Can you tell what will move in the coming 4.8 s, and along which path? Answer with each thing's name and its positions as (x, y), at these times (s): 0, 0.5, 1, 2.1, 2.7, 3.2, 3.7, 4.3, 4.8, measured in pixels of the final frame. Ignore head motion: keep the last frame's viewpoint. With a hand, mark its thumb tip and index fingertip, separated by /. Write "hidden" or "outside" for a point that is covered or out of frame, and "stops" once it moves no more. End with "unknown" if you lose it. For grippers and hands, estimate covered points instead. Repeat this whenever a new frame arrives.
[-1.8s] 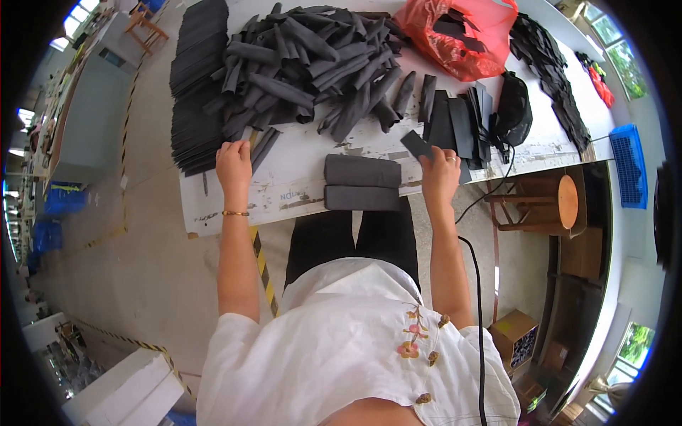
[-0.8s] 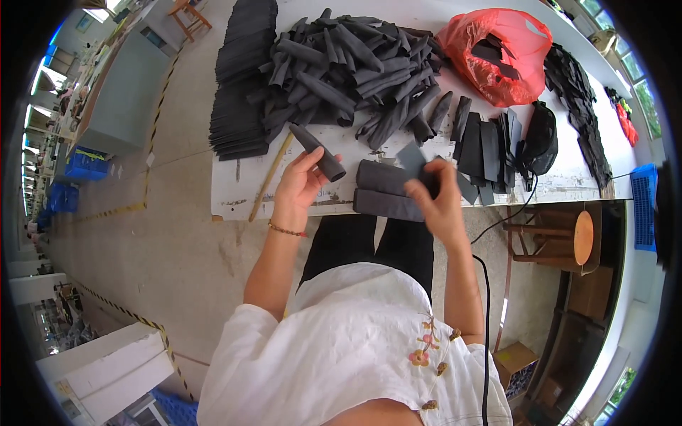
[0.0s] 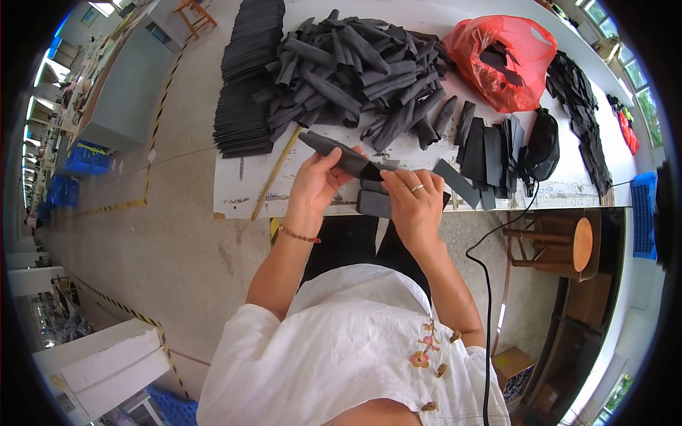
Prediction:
gray fabric sleeve: (337, 154) (310, 148) (318, 153) (327, 154) (303, 143) (353, 148) (380, 174) (394, 207) (391, 207)
flat black insert strip: (396, 177) (373, 184) (371, 179) hidden hidden hidden hidden hidden hidden
left hand: (338, 149)/(343, 145) (349, 152)/(363, 148) (355, 152)/(370, 150) (347, 144)/(363, 135) (302, 128)/(321, 113) (314, 136)/(338, 125) (347, 160)/(355, 168) (360, 202)/(358, 197) (361, 146)/(359, 142)
right hand: (387, 186)/(387, 171) (366, 198)/(372, 170) (371, 200)/(378, 181) (378, 180)/(382, 176) (411, 169)/(413, 170) (393, 168)/(400, 165) (417, 183)/(416, 179) (425, 209)/(427, 207) (437, 202)/(440, 200)

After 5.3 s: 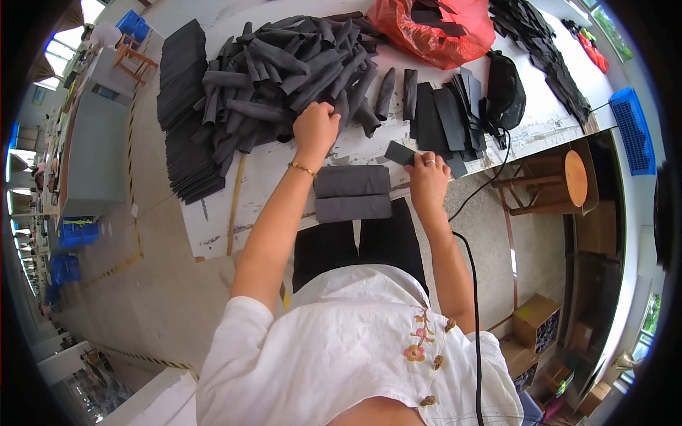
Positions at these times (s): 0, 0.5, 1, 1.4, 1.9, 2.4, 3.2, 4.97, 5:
gray fabric sleeve: (338, 110) (317, 139) (298, 154) (299, 157) (286, 155) (283, 158) (257, 171) (277, 176) (278, 175)
flat black insert strip: (410, 158) (417, 146) (354, 183) (360, 174) (352, 171) (338, 173) (306, 186) hidden hidden
left hand: (338, 115)/(330, 112) (308, 136)/(308, 129) (298, 148)/(304, 142) (301, 150)/(303, 143) (287, 149)/(297, 138) (304, 160)/(305, 141) (291, 160)/(306, 159) (268, 163)/(289, 148) (269, 161)/(290, 147)
right hand: (410, 168)/(418, 157) (423, 149)/(432, 144) (365, 193)/(365, 167) (367, 177)/(362, 163) (362, 175)/(356, 159) (344, 182)/(336, 160) (324, 199)/(322, 189) (332, 189)/(333, 183) (331, 190)/(333, 183)

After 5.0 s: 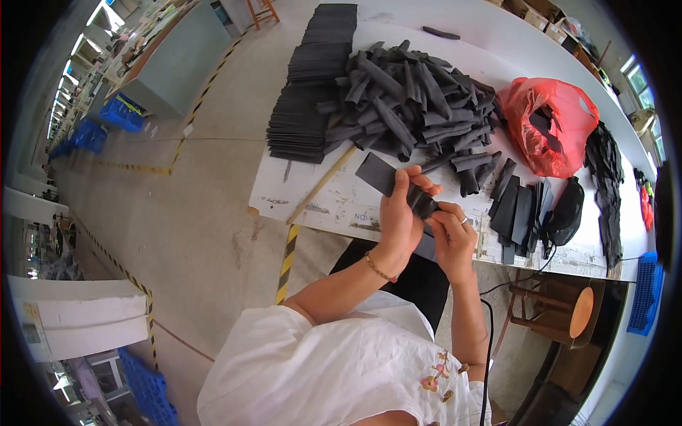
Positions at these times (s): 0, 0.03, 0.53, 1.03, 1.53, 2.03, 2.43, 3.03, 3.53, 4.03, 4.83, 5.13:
gray fabric sleeve: (396, 185) (397, 184) (402, 186) (427, 196) (433, 217) (423, 243) stops
gray fabric sleeve: (437, 163) (437, 163) (437, 163) (437, 163) (437, 163) (437, 163) (430, 160) (403, 178) (383, 185) (380, 180) (393, 183) (380, 172)
flat black insert strip: hidden hidden hidden hidden hidden (507, 202) (507, 197) (518, 223) (450, 218) (431, 222) (446, 217) (422, 217)
left hand: (398, 170)/(418, 170) (398, 169)/(417, 169) (398, 164)/(420, 163) (393, 175)/(400, 181) (400, 196)/(402, 202) (433, 165)/(431, 160) (427, 168)/(424, 161) (396, 179)/(385, 160) (374, 180)/(380, 181) (382, 169)/(382, 171) (406, 180)/(399, 170) (414, 183)/(423, 177)
right hand: (430, 221)/(435, 217) (429, 221)/(434, 216) (449, 203)/(443, 207) (447, 230)/(453, 217) (460, 228)/(459, 227) (498, 234)/(501, 232) (497, 208)/(505, 210) (512, 237)/(528, 222) (439, 232)/(451, 228) (426, 238)/(431, 215) (434, 224)/(434, 206) (411, 227)/(428, 205)

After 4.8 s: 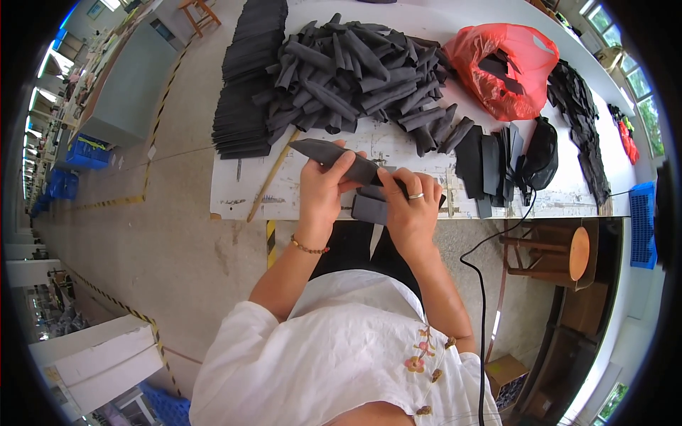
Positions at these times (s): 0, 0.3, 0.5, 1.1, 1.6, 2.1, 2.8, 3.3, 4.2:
gray fabric sleeve: (334, 159) (314, 151) (317, 158) (334, 160) (342, 159) (342, 159) (330, 150) (358, 164) (390, 218)
flat black insert strip: (396, 182) (369, 188) (367, 187) (384, 180) hidden hidden hidden hidden hidden
left hand: (350, 153)/(344, 144) (355, 154)/(365, 146) (357, 157)/(372, 157) (338, 136)/(354, 133) (353, 149)/(370, 144) (352, 149)/(369, 143) (331, 135)/(356, 122) (327, 139)/(334, 134) (300, 128)/(302, 127)
right hand: (389, 192)/(383, 173) (365, 200)/(376, 174) (363, 198)/(372, 176) (388, 196)/(394, 186) unknown

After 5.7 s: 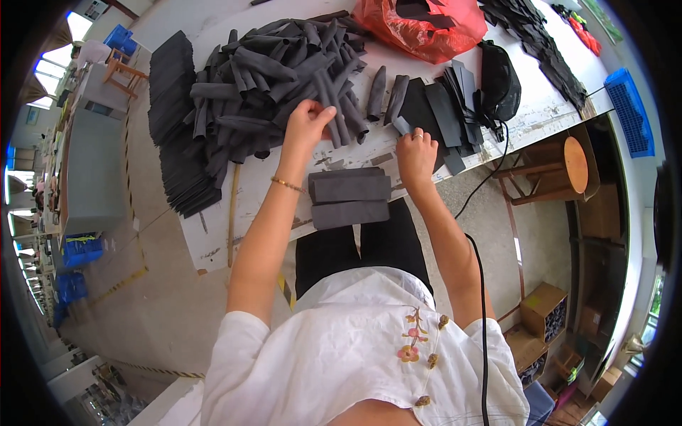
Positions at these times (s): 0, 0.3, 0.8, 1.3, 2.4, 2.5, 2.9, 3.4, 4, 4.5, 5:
gray fabric sleeve: (331, 111) (311, 126) (288, 136) (294, 145) (249, 161) (254, 160) (275, 170) (280, 170) (277, 170) (279, 171) (296, 178)
flat black insert strip: (408, 130) (438, 111) (355, 180) (348, 166) (323, 183) (326, 183) (331, 185) hidden hidden hidden hidden
left hand: (336, 112)/(329, 114) (313, 132)/(314, 120) (295, 130)/(299, 127) (304, 136)/(309, 136) (297, 154)/(310, 147) (308, 154)/(324, 149) (284, 145)/(302, 132) (294, 155)/(316, 142) (290, 155)/(312, 141) (272, 154)/(297, 136) (252, 168)/(262, 157)
right hand: (406, 142)/(411, 139) (435, 132)/(439, 122) (357, 191)/(361, 160) (352, 173)/(348, 154) (350, 193)/(350, 174) (346, 198)/(345, 179) (351, 199)/(349, 182) (344, 186)/(342, 180) (338, 186)/(336, 180) (335, 172)/(338, 166) (337, 168)/(342, 168)

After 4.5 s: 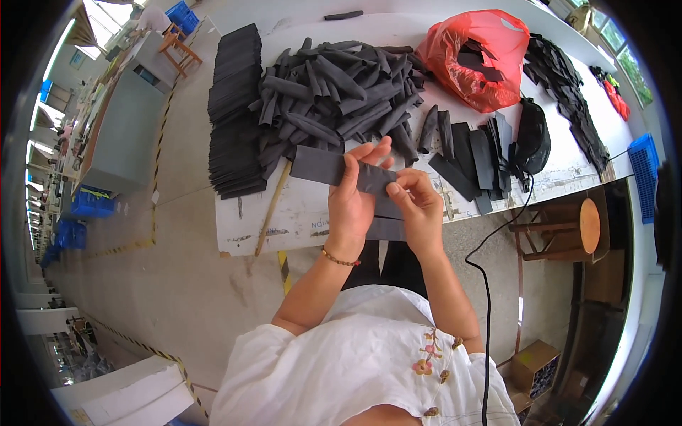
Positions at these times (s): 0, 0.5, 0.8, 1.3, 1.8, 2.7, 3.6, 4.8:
gray fabric sleeve: (346, 173) (356, 184) (357, 178) (366, 196) (391, 228) (389, 229) (389, 229) hidden
gray fabric sleeve: (404, 144) (404, 144) (404, 144) (404, 144) (404, 144) (395, 145) (357, 151) (333, 168)
flat black insert strip: (454, 177) (454, 177) (454, 177) (454, 177) (454, 177) (483, 157) (409, 182) (386, 195)
left hand: (345, 156)/(368, 147) (317, 165)/(326, 159) (320, 161)/(329, 154) (325, 169)/(336, 165) (365, 191)/(358, 191) (395, 145)/(395, 148) (358, 152)/(363, 148) (373, 173)/(387, 166)
right hand: (392, 186)/(393, 183) (393, 184)/(396, 185) (386, 196)/(390, 191) (399, 194)/(400, 195) (422, 223)/(429, 223) (466, 180)/(472, 172) (414, 194)/(414, 181) (389, 210)/(392, 193)

